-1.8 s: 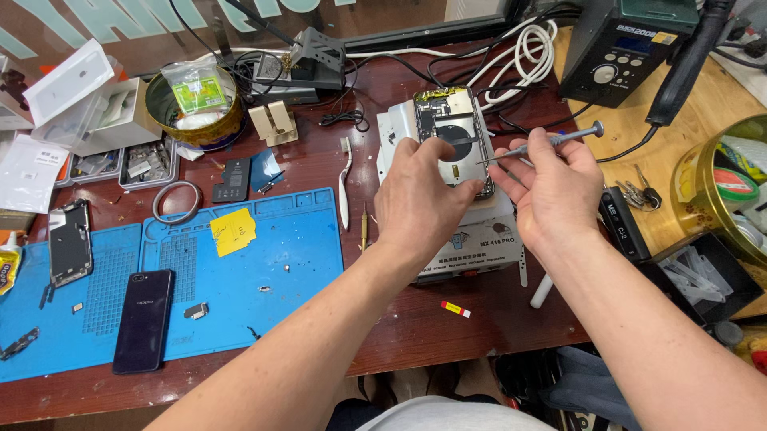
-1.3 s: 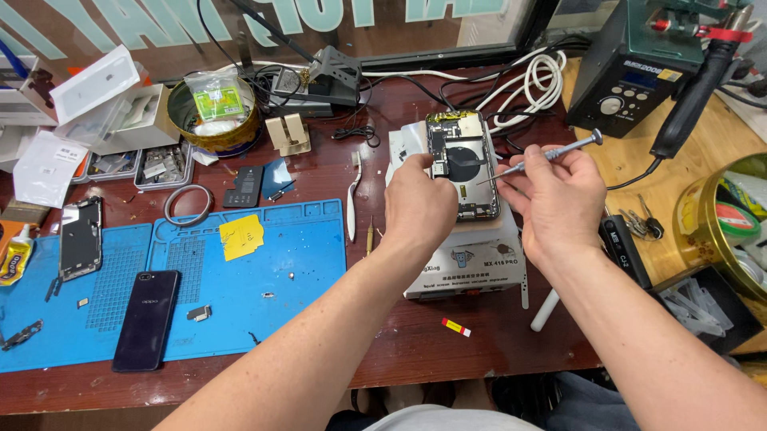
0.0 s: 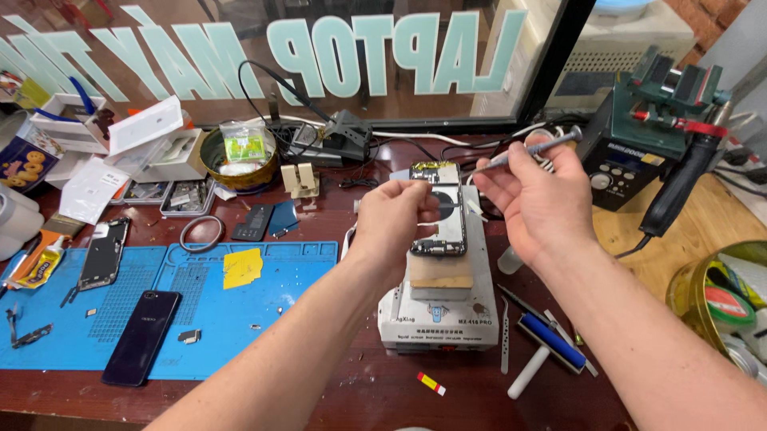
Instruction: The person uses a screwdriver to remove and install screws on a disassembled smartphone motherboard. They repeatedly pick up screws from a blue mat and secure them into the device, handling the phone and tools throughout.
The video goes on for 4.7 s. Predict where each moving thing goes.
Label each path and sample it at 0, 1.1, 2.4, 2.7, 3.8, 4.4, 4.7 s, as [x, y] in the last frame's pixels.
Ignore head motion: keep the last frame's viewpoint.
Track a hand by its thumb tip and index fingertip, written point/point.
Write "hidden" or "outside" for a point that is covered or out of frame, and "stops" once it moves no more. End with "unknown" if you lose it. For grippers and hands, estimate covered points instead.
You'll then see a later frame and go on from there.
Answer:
grey precision screwdriver: [527, 152] [501, 150] [500, 145] [502, 149] [513, 202] [504, 205] [503, 205]
left hand: [424, 187]/[431, 189] [436, 192]/[443, 191] [439, 199]/[452, 202] [434, 198]/[449, 205] [458, 255]/[462, 247] [447, 263]/[461, 248] [448, 265]/[460, 249]
right hand: [516, 145]/[528, 142] [478, 154]/[545, 108] [475, 153]/[557, 89] [477, 156]/[555, 100] [497, 204]/[512, 196] [488, 208]/[502, 200] [486, 208]/[502, 200]

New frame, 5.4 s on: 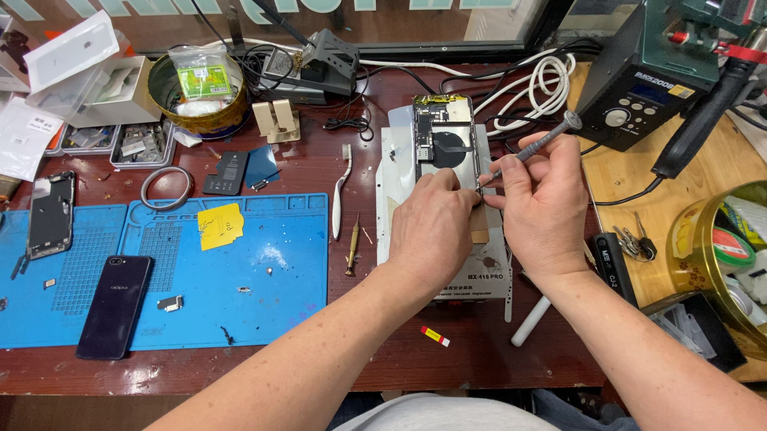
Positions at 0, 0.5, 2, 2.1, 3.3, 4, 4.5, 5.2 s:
grey precision screwdriver: [526, 152] [541, 152] [540, 161] [540, 161] [525, 155] [522, 155] [506, 156] [490, 154]
left hand: [459, 220]/[472, 200] [466, 202]/[464, 185] [474, 197]/[465, 200] [474, 198]/[465, 200] [472, 211]/[467, 199] [472, 211]/[467, 197] [460, 178]/[481, 162] [485, 188]/[477, 178]
right hand: [507, 158]/[523, 146] [521, 154]/[538, 146] [528, 158]/[536, 157] [527, 158]/[536, 156] [507, 159]/[524, 148] [505, 158]/[521, 147] [482, 168]/[503, 160] [485, 144]/[477, 131]

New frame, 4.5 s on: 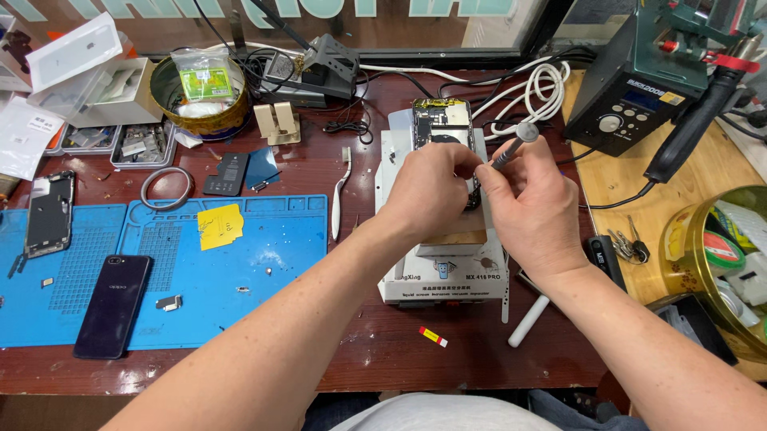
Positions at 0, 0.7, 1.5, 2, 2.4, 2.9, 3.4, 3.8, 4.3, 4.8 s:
grey precision screwdriver: [506, 157] [491, 155] [495, 156] [500, 155] [497, 160] [500, 154] [494, 148] [508, 154] [514, 161] [521, 164]
left hand: [460, 179]/[481, 163] [485, 189]/[477, 179] [469, 215]/[452, 185] [468, 214]/[451, 186] [470, 213]/[451, 184] [470, 216]/[452, 185] [469, 216]/[452, 186] [473, 215]/[456, 186] [441, 218]/[419, 193] [427, 205]/[411, 177]
right hand: [482, 169]/[503, 161] [486, 145]/[478, 132] [484, 156]/[492, 137] [495, 156]/[482, 140] [486, 156]/[494, 136] [495, 152]/[474, 117] [481, 160]/[482, 152] [493, 165]/[494, 160] [496, 174]/[492, 173] [498, 172]/[494, 169]

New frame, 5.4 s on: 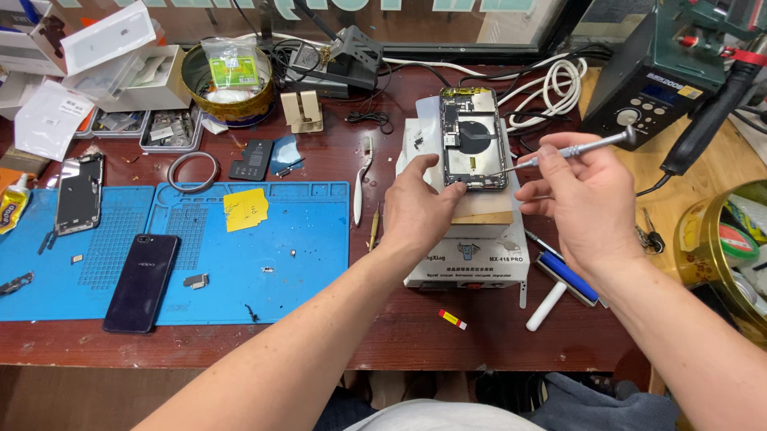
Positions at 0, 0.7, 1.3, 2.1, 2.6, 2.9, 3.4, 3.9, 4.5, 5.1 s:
grey precision screwdriver: [563, 153] [344, 204] [343, 214] [343, 187] [550, 116] [578, 135] [559, 141] [561, 145] [557, 146] [552, 146]
left hand: [459, 189]/[433, 160] [232, 216]/[233, 209] [235, 221]/[239, 216] [272, 229]/[278, 218] [412, 192]/[407, 183] [480, 196]/[467, 177] [490, 195]/[485, 177] [493, 190]/[485, 173] [493, 192]/[483, 174] [491, 194]/[490, 179]
right hand: [546, 150]/[542, 144] [331, 210]/[370, 165] [333, 217]/[362, 177] [328, 190]/[372, 149] [534, 117]/[625, 60] [564, 146]/[640, 86] [549, 151]/[613, 92] [550, 153]/[613, 100] [544, 156]/[606, 98] [539, 158]/[598, 97]

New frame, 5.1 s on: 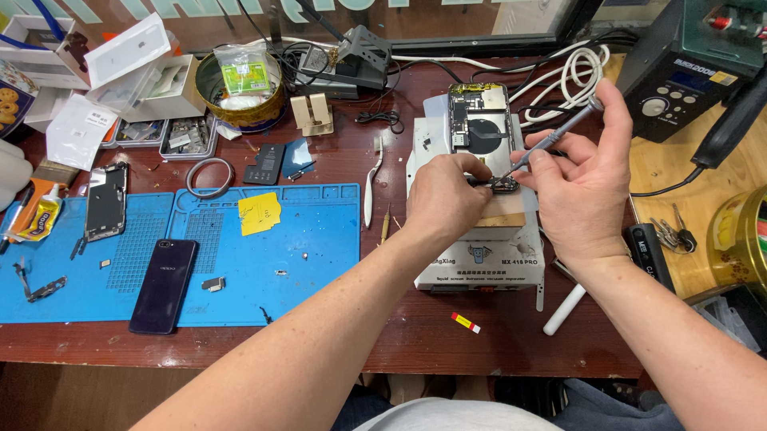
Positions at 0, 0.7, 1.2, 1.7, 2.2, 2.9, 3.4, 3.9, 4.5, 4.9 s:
grey precision screwdriver: [548, 141] [511, 153] [504, 162] [510, 163] [507, 167] [538, 145] [505, 163] [364, 177] [345, 218] [341, 220]
left hand: [487, 193]/[487, 178] [479, 197]/[486, 185] [477, 205]/[484, 189] [476, 203]/[483, 189] [475, 206]/[482, 192] [477, 206]/[483, 191] [453, 198]/[456, 207] [265, 220]/[271, 221] [256, 248]/[264, 244] [259, 240]/[267, 237]
right hand: [535, 154]/[595, 87] [512, 140]/[523, 116] [495, 157]/[484, 137] [500, 161]/[507, 134] [499, 166]/[494, 131] [535, 147]/[539, 107] [503, 158]/[509, 134] [344, 189]/[384, 143] [335, 224]/[365, 180] [331, 227]/[362, 182]

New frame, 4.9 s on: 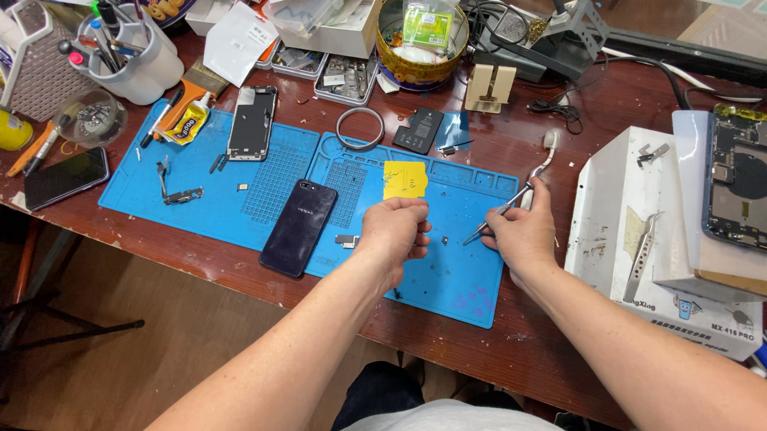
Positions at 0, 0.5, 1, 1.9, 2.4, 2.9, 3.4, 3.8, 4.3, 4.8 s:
grey precision screwdriver: [500, 212] [599, 150] outside outside outside outside outside outside outside outside
left hand: [424, 211]/[428, 208] [547, 185]/[526, 167] [740, 188]/[704, 184] outside outside outside outside [717, 231]/[711, 196] [699, 235]/[696, 202] [700, 239]/[701, 219]
right hand: [490, 217]/[535, 178] [605, 144]/[633, 117] outside outside outside outside outside outside outside outside

